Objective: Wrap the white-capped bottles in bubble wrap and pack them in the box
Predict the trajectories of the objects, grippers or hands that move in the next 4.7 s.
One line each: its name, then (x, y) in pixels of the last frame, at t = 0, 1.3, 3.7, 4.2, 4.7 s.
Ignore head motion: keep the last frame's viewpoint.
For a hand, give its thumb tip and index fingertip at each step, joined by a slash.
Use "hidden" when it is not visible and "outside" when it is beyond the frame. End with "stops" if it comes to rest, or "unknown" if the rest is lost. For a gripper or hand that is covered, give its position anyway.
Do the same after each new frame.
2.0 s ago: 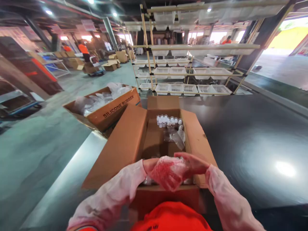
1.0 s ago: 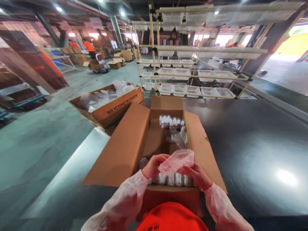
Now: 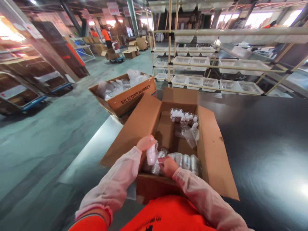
bubble wrap pouch: (190, 135) (188, 124) (169, 162) (179, 154) (192, 161)

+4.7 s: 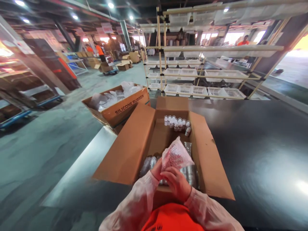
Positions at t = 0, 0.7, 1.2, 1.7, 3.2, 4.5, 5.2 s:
bubble wrap pouch: (177, 156) (169, 172) (176, 163) (177, 161) hidden hidden hidden
bubble wrap pouch: (188, 149) (188, 149) (188, 149) (188, 149) (181, 144) (198, 134) (200, 135)
left hand: (170, 152)/(177, 156) (154, 157)/(160, 136) (173, 167)/(174, 164) (172, 172)/(173, 163) (166, 156)/(166, 154) unknown
right hand: (165, 179)/(159, 177) (179, 170)/(180, 169) (188, 167)/(182, 154) (183, 172)/(179, 163) (182, 143)/(182, 141) (195, 157)/(193, 153) (199, 158)/(195, 159)

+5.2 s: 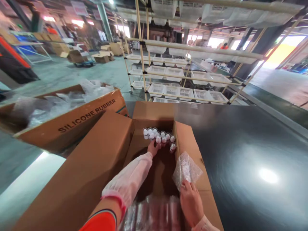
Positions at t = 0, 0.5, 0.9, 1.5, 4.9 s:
bubble wrap pouch: (186, 171) (193, 180) (193, 181) (192, 192) outside
small white-capped bottle: (158, 142) (189, 163) (191, 164) hidden hidden
left hand: (158, 144)/(157, 142) (190, 173)/(195, 169) (188, 169)/(186, 159) unknown
right hand: (185, 190)/(180, 192) (186, 201)/(182, 191) (184, 196)/(180, 197) (185, 191)/(181, 191) outside

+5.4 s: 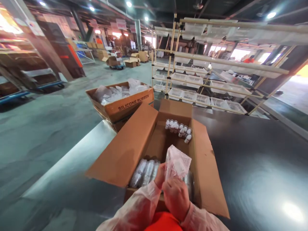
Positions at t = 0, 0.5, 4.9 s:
right hand: (169, 184)/(166, 193) (167, 192)/(164, 197) unknown

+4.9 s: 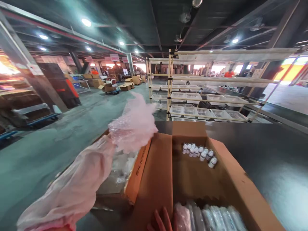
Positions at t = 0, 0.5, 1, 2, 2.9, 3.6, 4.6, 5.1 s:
bunch of bubble wrap pouches: hidden (185, 164) (207, 170) (200, 171) stops
bubble wrap pouch: hidden hidden hidden (294, 190) (254, 198) (266, 192) outside (251, 212)

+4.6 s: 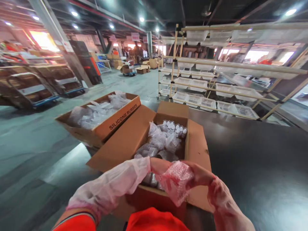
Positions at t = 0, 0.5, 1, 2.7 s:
bubble wrap pouch: (176, 181) (173, 163) (172, 166) hidden
left hand: (176, 183)/(181, 181) (168, 172)/(171, 168) (169, 163)/(170, 165) (178, 135)/(177, 133)
right hand: (184, 187)/(181, 168) (176, 184)/(173, 172) (175, 178)/(175, 167) (212, 151)/(213, 152)

